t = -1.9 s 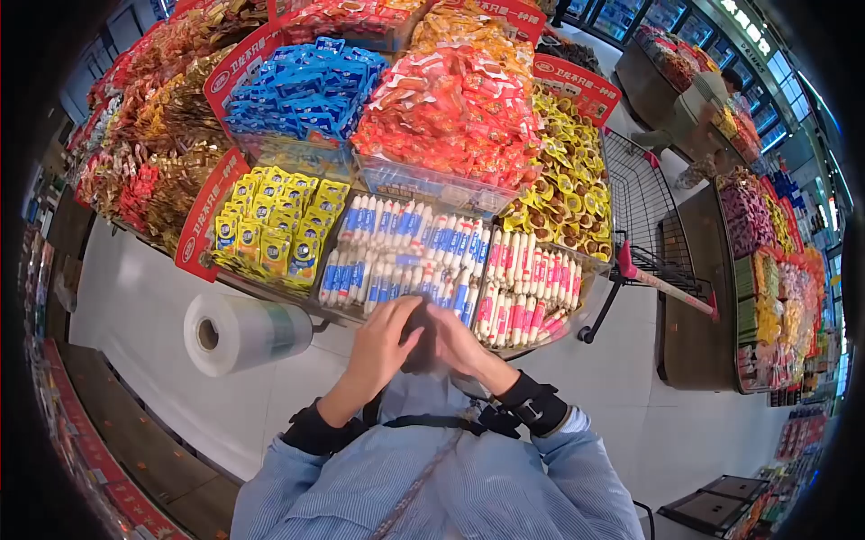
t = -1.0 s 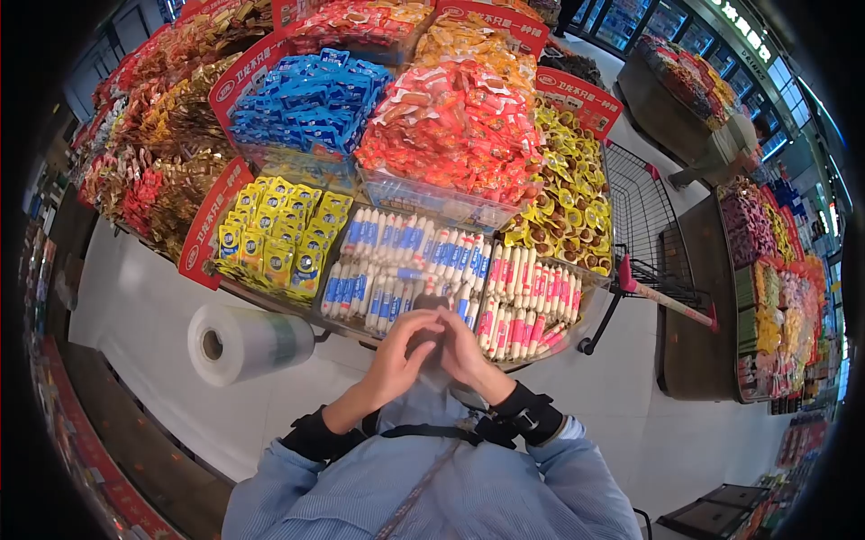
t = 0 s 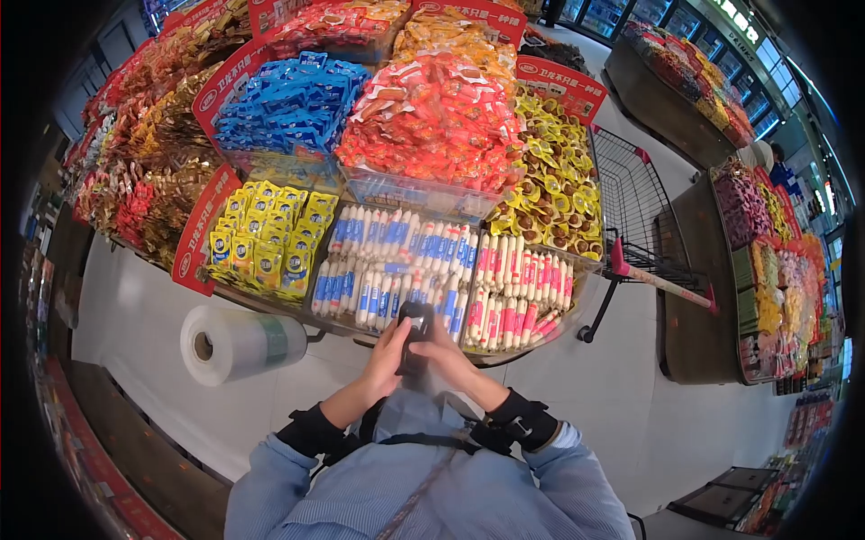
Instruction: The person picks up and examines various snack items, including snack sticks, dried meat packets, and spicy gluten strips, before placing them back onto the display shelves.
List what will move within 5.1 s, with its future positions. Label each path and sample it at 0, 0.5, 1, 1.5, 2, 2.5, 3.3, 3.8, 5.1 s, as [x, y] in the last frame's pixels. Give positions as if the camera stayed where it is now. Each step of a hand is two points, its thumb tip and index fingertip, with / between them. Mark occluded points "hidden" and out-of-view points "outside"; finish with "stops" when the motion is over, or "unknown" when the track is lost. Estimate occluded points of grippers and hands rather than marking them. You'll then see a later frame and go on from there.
black handheld device: [415, 337] [441, 380] [420, 420] [355, 450] [363, 464] [385, 459] [390, 468] hidden hidden
left hand: [406, 322]/[417, 316] [428, 362]/[439, 352] [417, 407]/[421, 392] [354, 443]/[354, 430] [367, 460]/[366, 446] [384, 468]/[379, 453] [382, 479]/[384, 457] [389, 455]/[385, 443] [463, 291]/[449, 285]
right hand: [414, 344]/[414, 309] [438, 387]/[450, 349] [458, 395]/[460, 375] [395, 455]/[384, 448] [397, 461]/[405, 458] [398, 447]/[404, 441] [399, 450]/[403, 447] [386, 450]/[387, 446] [496, 316]/[493, 320]

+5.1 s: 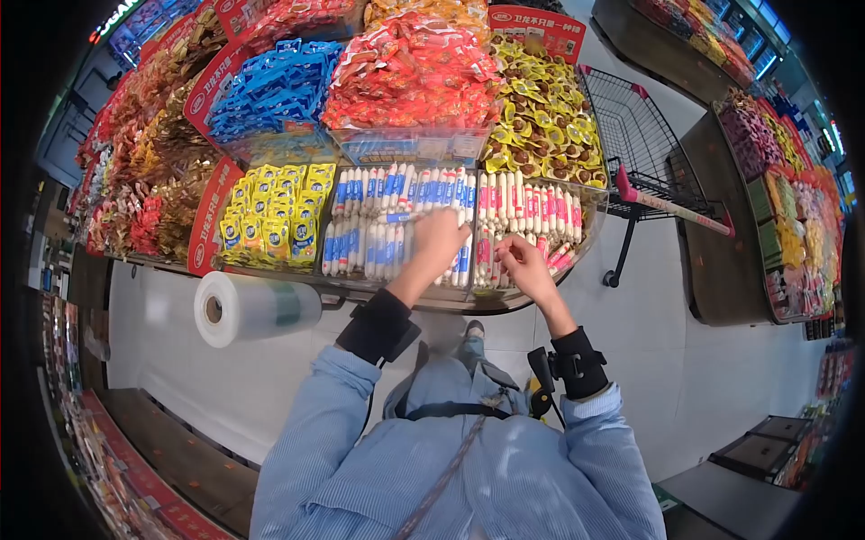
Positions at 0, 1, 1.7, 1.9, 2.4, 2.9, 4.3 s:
white snack stick with blue label: hidden [485, 217] [445, 216] [444, 232] hidden hidden hidden
white snack stick with blue label: [396, 217] [396, 217] [396, 217] [396, 217] [396, 217] hidden [447, 234]
left hand: [464, 228]/[450, 224] [453, 238]/[450, 220] [440, 216]/[439, 213] [445, 243]/[438, 237] [461, 252]/[453, 246] [417, 216]/[417, 203] [421, 221]/[416, 196]
right hand: [499, 247]/[498, 252] [516, 215]/[509, 200] [485, 241]/[486, 224] [505, 232]/[507, 228] [503, 236]/[501, 234] [507, 221]/[504, 224] [496, 244]/[494, 218]

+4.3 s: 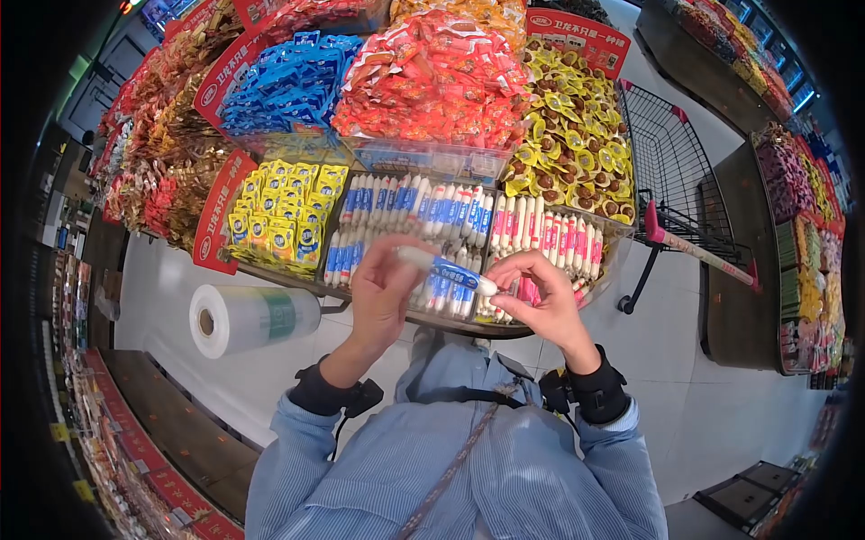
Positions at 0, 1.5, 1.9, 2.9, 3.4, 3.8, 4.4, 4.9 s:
white snack stick with blue label: [447, 271] [498, 266] [497, 269] [451, 268] hidden hidden hidden hidden
left hand: [413, 267]/[411, 238] [454, 264]/[459, 247] [452, 268]/[456, 254] [453, 281]/[444, 275] [454, 280]/[446, 277] [445, 287]/[447, 283] [448, 287]/[443, 265] [388, 333]/[383, 314]
right hand: [494, 301]/[496, 271] [537, 282]/[543, 271] [536, 282]/[540, 264] [504, 295]/[501, 285] [508, 295]/[505, 286] [509, 294]/[505, 286] [501, 290]/[494, 284] [427, 303]/[422, 299]

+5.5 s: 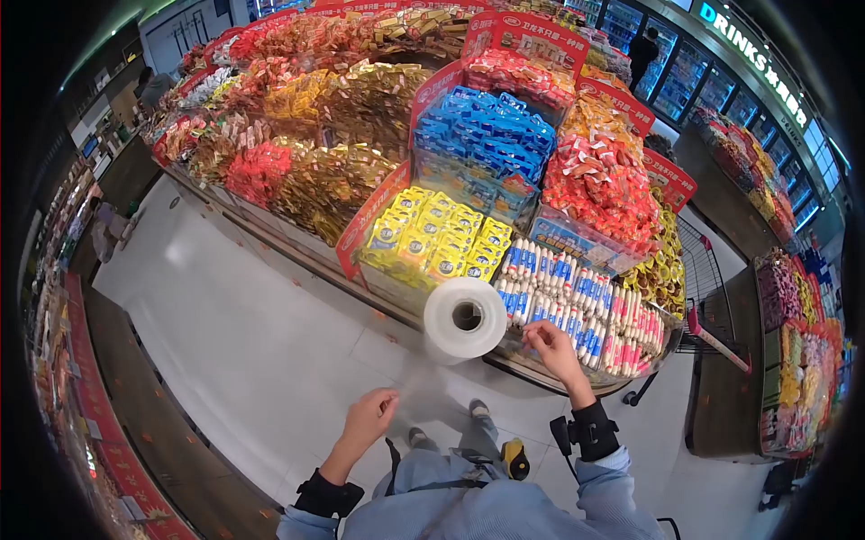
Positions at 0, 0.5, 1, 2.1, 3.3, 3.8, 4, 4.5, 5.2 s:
long clear packet of orange-brown snack: hidden hidden hidden hidden [256, 68] [256, 68] [256, 68] [256, 65] [218, 57]
left hand: [396, 400]/[397, 395] [333, 360]/[336, 357] [295, 277]/[297, 275] [190, 227]/[194, 226] [190, 169]/[193, 168] [205, 94]/[206, 91] [219, 80]/[221, 76] [248, 75]/[252, 68] [208, 66]/[210, 61]
right hand: [531, 332]/[525, 331] [504, 265]/[506, 262] [392, 149]/[401, 144] [201, 194]/[204, 186] [219, 154]/[218, 155] [213, 134]/[213, 137] [212, 130]/[212, 132] [209, 129]/[210, 130] [206, 125]/[206, 126]

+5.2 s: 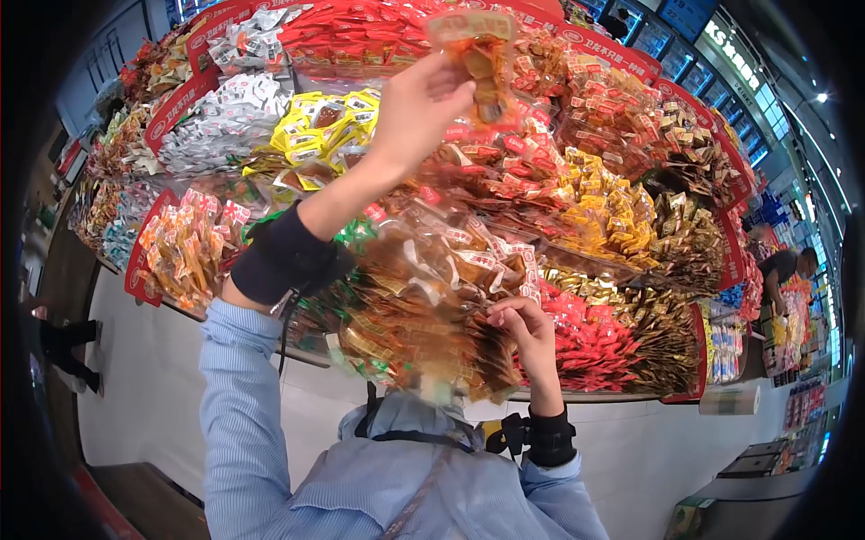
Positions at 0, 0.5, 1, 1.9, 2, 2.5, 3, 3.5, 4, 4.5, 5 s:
long clear packet of orange-brown snack: [484, 70] [462, 206] [458, 219] [472, 318] [473, 323] [475, 326] [494, 307] [493, 293] [484, 310] [643, 126] [613, 42]
left hand: [474, 94]/[474, 74] [439, 203]/[447, 190] [437, 218]/[444, 207] [445, 326]/[456, 320] [441, 344]/[449, 336] [441, 354]/[448, 349] [446, 294]/[451, 285] [442, 303]/[448, 285] [462, 316]/[474, 301] [519, 93]/[520, 77] [539, 53]/[539, 44]
right hand: [507, 309]/[496, 309] [498, 311]/[488, 310] [499, 312]/[488, 311] [514, 310]/[495, 301] [506, 314]/[491, 300] [484, 320]/[484, 297] [505, 300]/[519, 275] [554, 306]/[580, 281] [485, 320]/[491, 301] [656, 135]/[667, 119] [621, 43]/[626, 36]

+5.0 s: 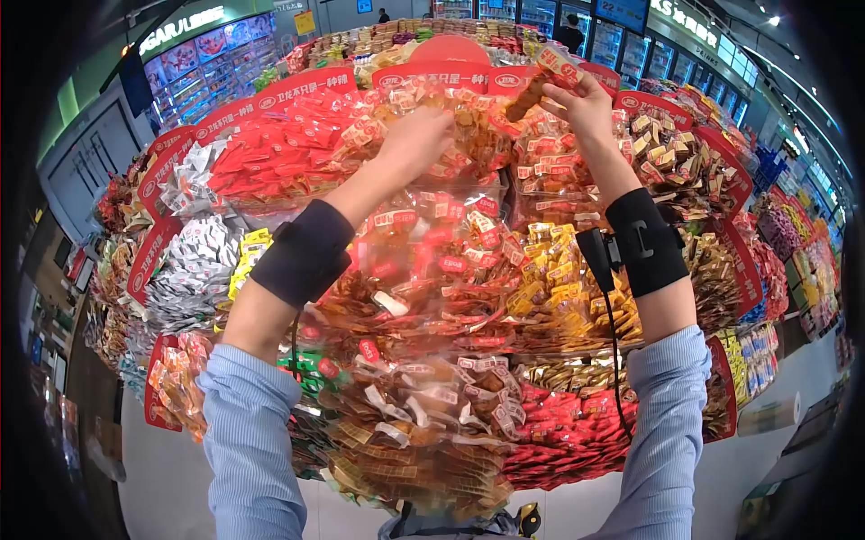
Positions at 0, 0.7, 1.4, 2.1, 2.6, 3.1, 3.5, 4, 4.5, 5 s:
long clear packet of orange-brown snack: [539, 84] [460, 84] [446, 117] hidden hidden hidden hidden hidden hidden hidden
wide clear snack packet with red stripe: hidden hidden hidden [377, 195] [372, 205] [348, 196] [258, 335] [299, 480] [324, 511] [332, 525]
left hand: [449, 142]/[447, 128] [438, 136]/[445, 134] [439, 143]/[451, 136] [347, 182]/[358, 161] [321, 388]/[323, 370] [306, 414]/[306, 399] [301, 403]/[299, 375] [324, 447]/[324, 416] [323, 501]/[320, 508] [332, 512]/[329, 515]
right hand: [546, 85]/[552, 70] [468, 75]/[475, 62] [448, 119]/[454, 111] [451, 100]/[443, 89] [411, 198]/[408, 189] [395, 167]/[400, 164] [382, 230]/[384, 227] [378, 433]/[378, 424] [395, 497]/[382, 497] [376, 509]/[364, 481]

